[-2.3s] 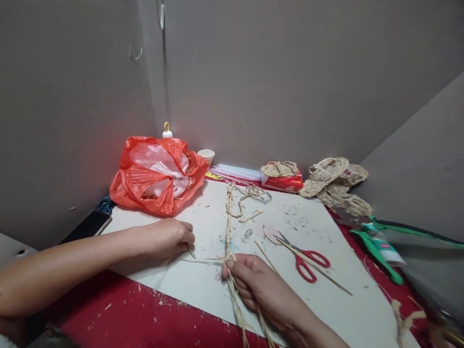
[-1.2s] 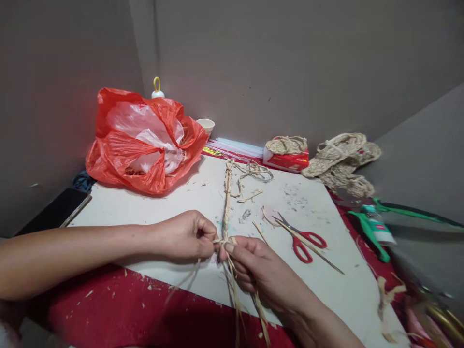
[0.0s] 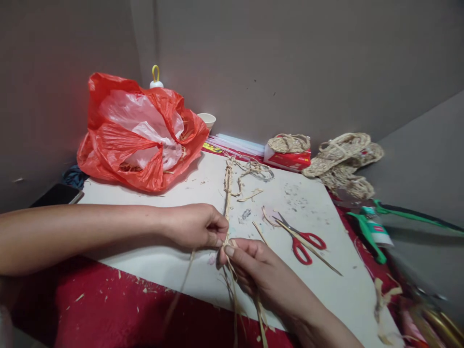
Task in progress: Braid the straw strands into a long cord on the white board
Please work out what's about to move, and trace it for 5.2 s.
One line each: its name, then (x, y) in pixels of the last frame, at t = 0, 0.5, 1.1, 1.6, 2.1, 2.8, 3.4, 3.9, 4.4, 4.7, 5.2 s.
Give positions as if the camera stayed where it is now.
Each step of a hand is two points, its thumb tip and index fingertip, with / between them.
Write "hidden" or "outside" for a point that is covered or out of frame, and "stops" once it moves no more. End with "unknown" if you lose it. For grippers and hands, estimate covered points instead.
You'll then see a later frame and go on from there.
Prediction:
left hand: (225, 247)/(218, 251) (224, 250)/(219, 250) (238, 251)/(222, 252) (231, 249)/(222, 244) (229, 247)/(224, 247) (225, 247)/(221, 249) (222, 244)/(218, 247) (229, 246)/(222, 245) stops
right hand: (223, 243)/(221, 264) (221, 248)/(222, 267) (223, 247)/(221, 267) (233, 244)/(248, 267) (233, 242)/(239, 258) (228, 245)/(236, 259) (227, 247)/(228, 259) (221, 246)/(229, 254) (225, 247)/(229, 255) (224, 252)/(223, 258) (224, 248)/(222, 263)

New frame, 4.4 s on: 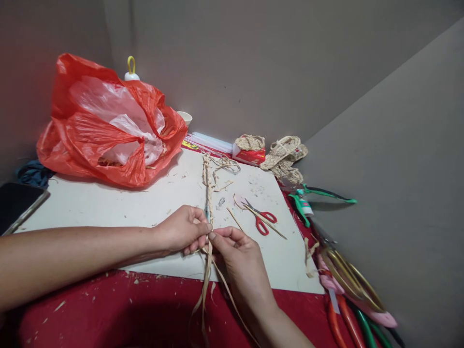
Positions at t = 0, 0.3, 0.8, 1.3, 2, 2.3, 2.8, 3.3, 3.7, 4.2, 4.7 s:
braided straw cord with loose ends: (210, 217) (208, 218) (211, 215) (213, 213) (217, 215) stops
left hand: (216, 226)/(207, 230) (215, 230)/(208, 231) (214, 228)/(209, 227) (212, 226)/(210, 228) (211, 243)/(212, 235) (213, 246)/(217, 232) (191, 256)/(197, 231) (221, 233)/(215, 247) (220, 232)/(219, 247) (220, 235)/(215, 245) (217, 234)/(214, 247)
right hand: (210, 229)/(213, 236) (208, 234)/(207, 240) (209, 230)/(207, 244) (207, 229)/(212, 245) (209, 229)/(223, 246) (209, 231)/(219, 244) (217, 231)/(217, 241) (219, 234)/(221, 246) (218, 232)/(218, 247) (215, 238)/(224, 252) (220, 236)/(222, 251)

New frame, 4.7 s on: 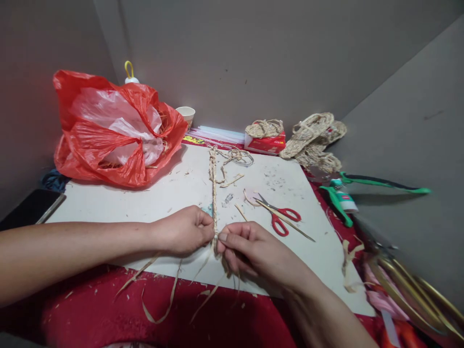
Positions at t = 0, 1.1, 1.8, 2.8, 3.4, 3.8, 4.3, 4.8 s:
braided straw cord with loose ends: (215, 216) (209, 213) (205, 212) (207, 218) (207, 219) (209, 219) (213, 217) (214, 216)
flat curved straw strand: (213, 292) (233, 299) (222, 292) (232, 307) (209, 292) (194, 296) (234, 300) (235, 313)
left hand: (214, 234)/(210, 248) (210, 228)/(202, 238) (211, 230)/(205, 241) (212, 229)/(202, 240) (212, 231)/(202, 240) (217, 235)/(207, 246) (217, 233)/(208, 246) (222, 238)/(214, 245)
right hand: (215, 236)/(218, 253) (252, 215)/(255, 227) (234, 253)/(236, 265) (214, 244)/(217, 241) (205, 239)/(210, 244) (209, 238)/(211, 241) (218, 237)/(211, 248) (215, 237)/(212, 242)

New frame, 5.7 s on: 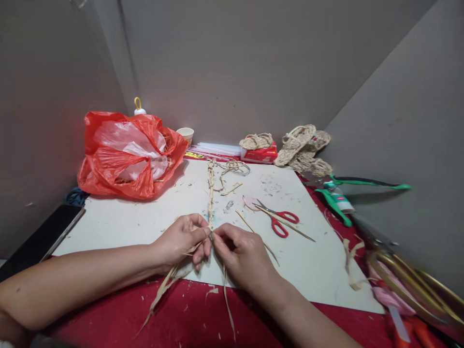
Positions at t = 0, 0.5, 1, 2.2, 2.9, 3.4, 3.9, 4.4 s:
braided straw cord with loose ends: (210, 217) (212, 218) (214, 221) (209, 230) (206, 230) (211, 227) stops
flat curved straw strand: (225, 287) (224, 275) (206, 254) hidden hidden hidden hidden hidden
left hand: (217, 230)/(209, 231) (218, 230)/(211, 232) (219, 236)/(213, 237) (210, 270)/(213, 263) (211, 246)/(213, 244) (206, 242)/(212, 253) (209, 234)/(216, 254) (215, 240)/(215, 254)
right hand: (215, 236)/(215, 247) (209, 232)/(214, 249) (211, 238)/(221, 251) (205, 242)/(206, 252) (206, 244)/(217, 254) (210, 239)/(218, 252) (213, 237)/(217, 255) (216, 241)/(216, 255)

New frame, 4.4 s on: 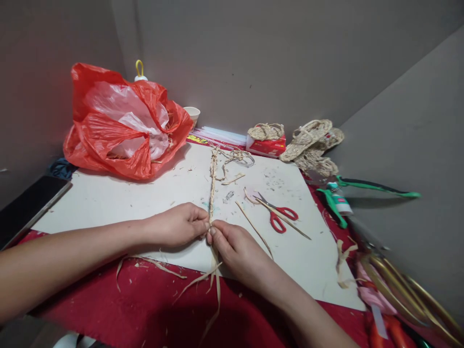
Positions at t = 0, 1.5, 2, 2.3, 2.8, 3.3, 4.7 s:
braided straw cord with loose ends: (210, 212) (210, 212) (209, 209) (209, 209) (208, 209) (205, 213) (205, 221)
left hand: (213, 229)/(210, 243) (218, 225)/(210, 238) (222, 223)/(207, 238) (220, 222)/(208, 235) (210, 227)/(204, 239) (200, 235)/(205, 244) (205, 239)/(209, 242)
right hand: (212, 230)/(211, 244) (197, 265)/(217, 286) (208, 222)/(214, 245) (209, 220)/(224, 242) (207, 224)/(219, 246) (201, 226)/(205, 249) (199, 237)/(209, 247)

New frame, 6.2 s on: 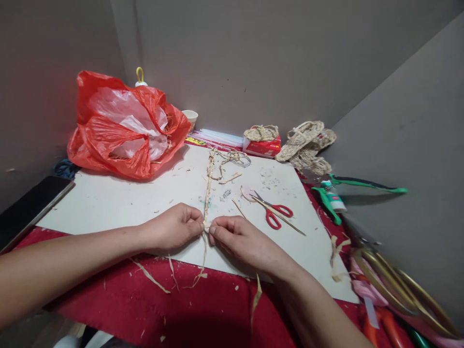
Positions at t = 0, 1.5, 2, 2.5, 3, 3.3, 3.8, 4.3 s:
thin straight straw strand: (240, 210) (240, 210) (240, 211) (224, 237) (237, 277) (239, 277) (224, 261) (226, 284)
right hand: (209, 232)/(213, 244) (237, 208)/(241, 207) (241, 209)/(241, 216) (219, 229)/(219, 231) (208, 239)/(213, 244) (207, 234)/(212, 242) (213, 235)/(216, 245) (203, 234)/(211, 242)

